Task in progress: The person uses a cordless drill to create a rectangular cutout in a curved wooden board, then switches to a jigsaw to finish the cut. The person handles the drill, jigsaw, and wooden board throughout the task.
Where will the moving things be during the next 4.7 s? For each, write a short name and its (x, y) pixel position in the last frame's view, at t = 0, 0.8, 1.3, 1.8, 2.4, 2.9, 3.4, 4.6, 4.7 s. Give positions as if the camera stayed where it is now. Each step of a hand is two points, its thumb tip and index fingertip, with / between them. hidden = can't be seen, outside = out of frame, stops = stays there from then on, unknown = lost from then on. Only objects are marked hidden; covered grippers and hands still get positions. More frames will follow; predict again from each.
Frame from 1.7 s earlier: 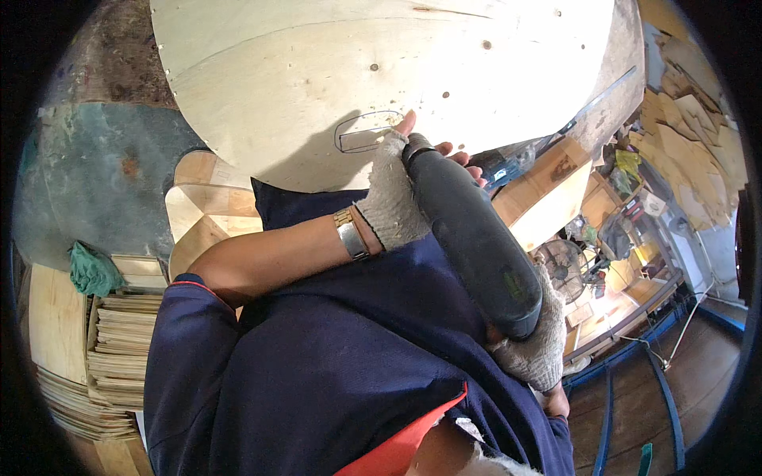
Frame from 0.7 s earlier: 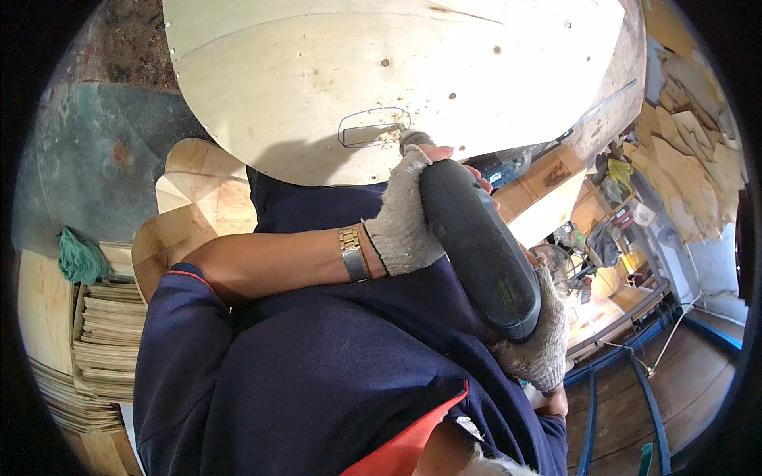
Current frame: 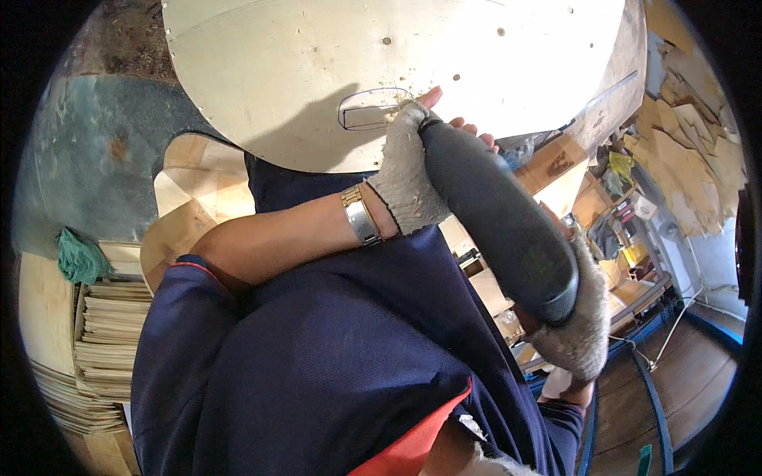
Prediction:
dark blue-grey electric drill: (497, 214) (475, 219) (485, 217) (495, 216) (494, 218) (497, 239) (472, 243) (462, 246) (462, 246)
left hand: (427, 90)/(460, 123) (441, 100)/(434, 120) (426, 95)/(442, 124) (456, 120)/(484, 149) (454, 122)/(485, 150) (461, 113)/(463, 143) (414, 122)/(417, 143) (418, 144)/(424, 160) (418, 144)/(425, 160)
right hand: (513, 310)/(544, 230) (494, 304)/(521, 230) (497, 307)/(526, 225) (502, 305)/(533, 225) (505, 304)/(539, 227) (505, 319)/(540, 254) (480, 335)/(512, 261) (463, 336)/(510, 241) (463, 334)/(510, 240)

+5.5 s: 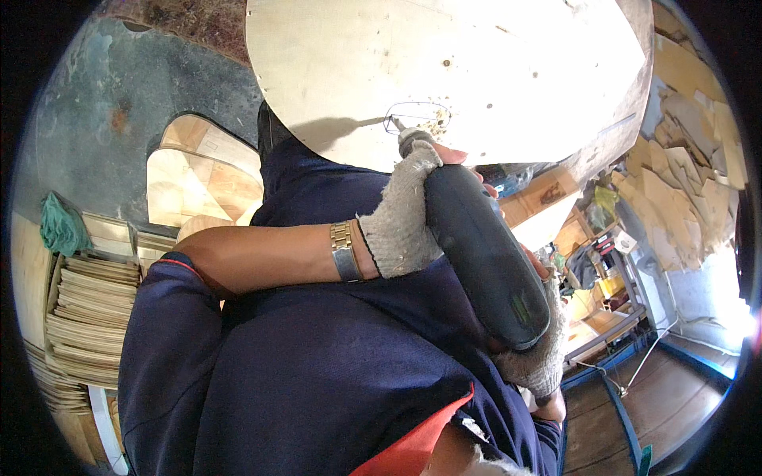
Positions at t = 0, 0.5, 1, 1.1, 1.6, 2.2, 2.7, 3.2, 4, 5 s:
dark blue-grey electric drill: (481, 244) (472, 245) (467, 247) (465, 247) (455, 250) (454, 251) (456, 250) (454, 251) (455, 248) (488, 255)
left hand: (451, 145)/(483, 180) (449, 149)/(474, 180) (435, 149)/(478, 190) (432, 150)/(477, 190) (429, 149)/(474, 197) (425, 147)/(471, 195) (421, 141)/(480, 199) (419, 140)/(483, 197) (417, 140)/(478, 192) (450, 159)/(495, 195)
right hand: (482, 319)/(512, 251) (465, 325)/(510, 255) (458, 320)/(506, 251) (457, 323)/(503, 252) (453, 323)/(494, 259) (451, 334)/(498, 251) (457, 339)/(496, 253) (457, 344)/(499, 251) (462, 333)/(500, 244) (492, 333)/(526, 259)

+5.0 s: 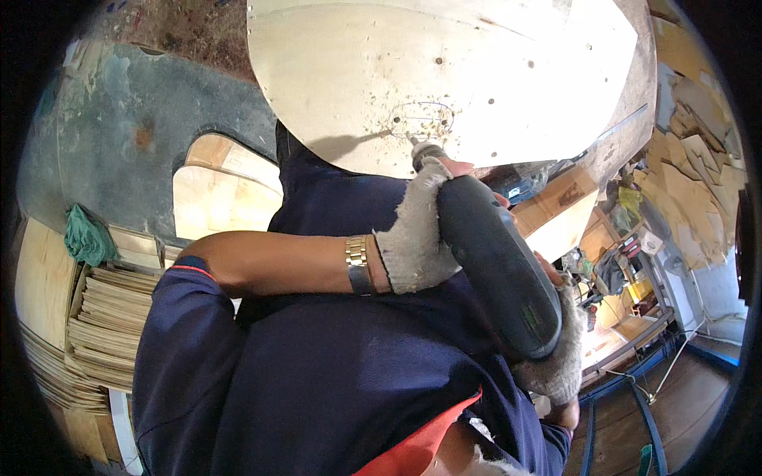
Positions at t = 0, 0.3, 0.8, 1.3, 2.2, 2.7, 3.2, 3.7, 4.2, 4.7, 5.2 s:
dark blue-grey electric drill: (494, 255) (478, 252) (480, 250) (473, 249) (463, 254) (463, 252) (458, 253) (457, 251) (452, 250) (456, 249) (456, 239)
left hand: (451, 161)/(499, 194) (440, 161)/(485, 198) (440, 157)/(487, 196) (445, 158)/(481, 198) (437, 163)/(473, 200) (427, 157)/(477, 201) (417, 153)/(474, 201) (409, 151)/(476, 201) (407, 150)/(474, 195) (409, 151)/(474, 192) (409, 146)/(471, 182)
right hand: (501, 334)/(535, 258) (480, 338)/(521, 259) (479, 327)/(519, 257) (484, 309)/(513, 255) (455, 335)/(504, 266) (461, 329)/(503, 262) (462, 333)/(498, 259) (461, 336)/(499, 252) (459, 335)/(499, 249) (463, 330)/(501, 246) (465, 322)/(499, 239)

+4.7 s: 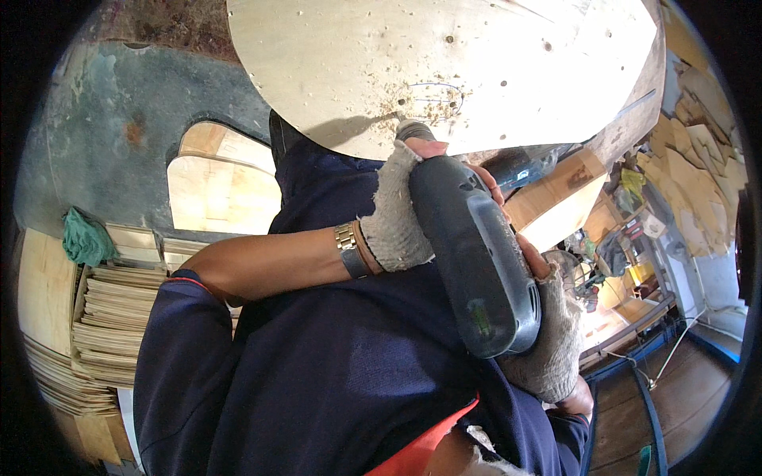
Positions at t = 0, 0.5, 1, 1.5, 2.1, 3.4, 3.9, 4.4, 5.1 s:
dark blue-grey electric drill: (473, 243) (473, 232) (514, 260) (501, 243) (507, 244) (511, 241) (512, 239) (508, 241) (506, 243)
left hand: (420, 135)/(492, 180) (419, 129)/(488, 169) (478, 148)/(527, 196) (483, 147)/(516, 191) (490, 147)/(515, 187) (498, 149)/(516, 183) (475, 142)/(520, 185) (478, 145)/(517, 191) (472, 140)/(515, 194)
right hand: (479, 328)/(520, 240) (481, 319)/(518, 232) (509, 337)/(554, 264) (492, 326)/(540, 258) (497, 322)/(542, 265) (507, 322)/(541, 250) (511, 318)/(543, 251) (506, 317)/(540, 252) (503, 320)/(534, 252)

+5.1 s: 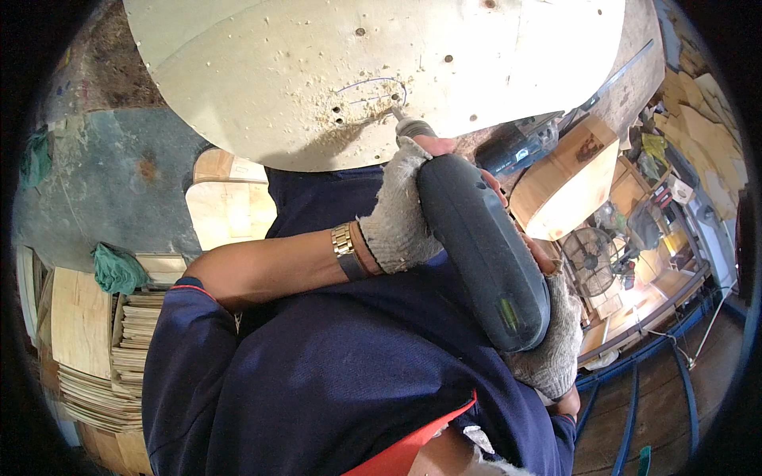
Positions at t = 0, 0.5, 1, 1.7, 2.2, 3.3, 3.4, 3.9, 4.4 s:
left hand: (427, 131)/(490, 181) (427, 130)/(492, 180) (432, 131)/(493, 180) (432, 133)/(499, 176) (429, 130)/(503, 176) (411, 134)/(503, 167) (411, 135)/(501, 168) (409, 130)/(496, 159) (407, 128)/(497, 158)
right hand: (485, 326)/(520, 245) (485, 326)/(519, 245) (484, 322)/(520, 246) (495, 322)/(528, 241) (500, 320)/(533, 237) (506, 326)/(534, 227) (506, 325)/(534, 225) (514, 323)/(539, 222) (520, 321)/(538, 220)

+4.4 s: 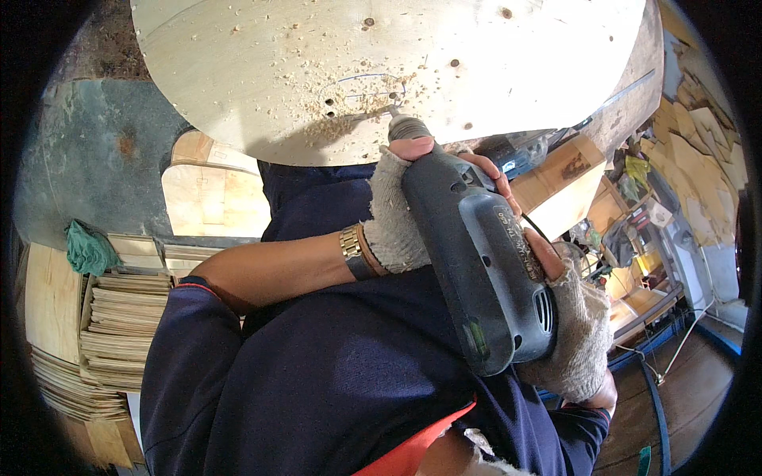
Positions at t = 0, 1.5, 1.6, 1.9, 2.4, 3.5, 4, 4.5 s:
dark blue-grey electric drill: (475, 249) (493, 267) (488, 267) (456, 275) (368, 287) (410, 268) (425, 177) (481, 92)
left hand: (404, 129)/(496, 170) (477, 173)/(513, 216) (476, 180)/(505, 219) (472, 218)/(483, 245) (412, 216)/(408, 239) (545, 227)/(561, 216) (553, 203)/(569, 194) (552, 218)/(576, 203)
right hand: (502, 336)/(530, 238) (496, 321)/(535, 265) (487, 319)/(528, 267) (446, 313)/(481, 267) (344, 315)/(404, 298) (391, 285)/(396, 273) (418, 189)/(412, 179) (477, 97)/(469, 86)

